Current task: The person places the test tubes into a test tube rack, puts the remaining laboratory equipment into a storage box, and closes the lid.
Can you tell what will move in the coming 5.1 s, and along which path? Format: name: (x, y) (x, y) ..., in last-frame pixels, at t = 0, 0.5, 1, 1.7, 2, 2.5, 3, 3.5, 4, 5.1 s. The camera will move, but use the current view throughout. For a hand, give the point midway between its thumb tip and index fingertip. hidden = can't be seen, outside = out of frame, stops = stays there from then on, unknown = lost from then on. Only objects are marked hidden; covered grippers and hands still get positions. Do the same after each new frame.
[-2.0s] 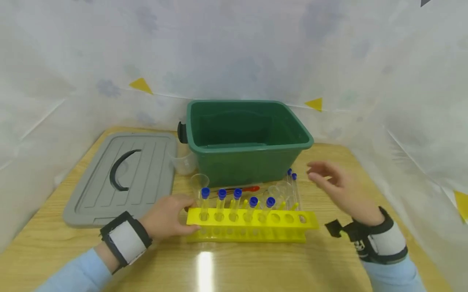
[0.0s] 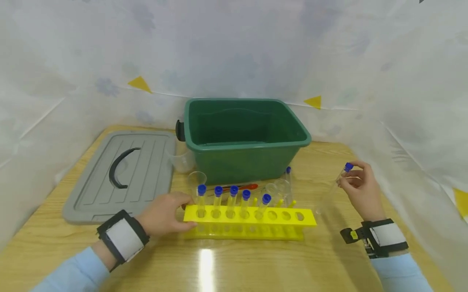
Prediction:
clear test tube with blue cap: (333, 191) (335, 193) (338, 194) (344, 189) (344, 187) (339, 188) (329, 187) (318, 189) (305, 190) (288, 194)
right hand: (346, 169) (350, 173) (355, 174) (362, 172) (362, 171) (358, 170) (345, 171) (333, 169) (318, 171) (297, 181)

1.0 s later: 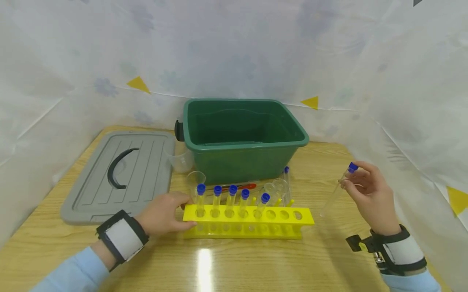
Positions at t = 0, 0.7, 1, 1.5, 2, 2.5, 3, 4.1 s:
clear test tube with blue cap: (336, 193) (341, 188) (341, 186) (336, 187) (327, 186) (316, 188) (303, 189) (286, 193)
right hand: (351, 173) (358, 171) (358, 170) (355, 169) (342, 170) (330, 168) (316, 171) (295, 180)

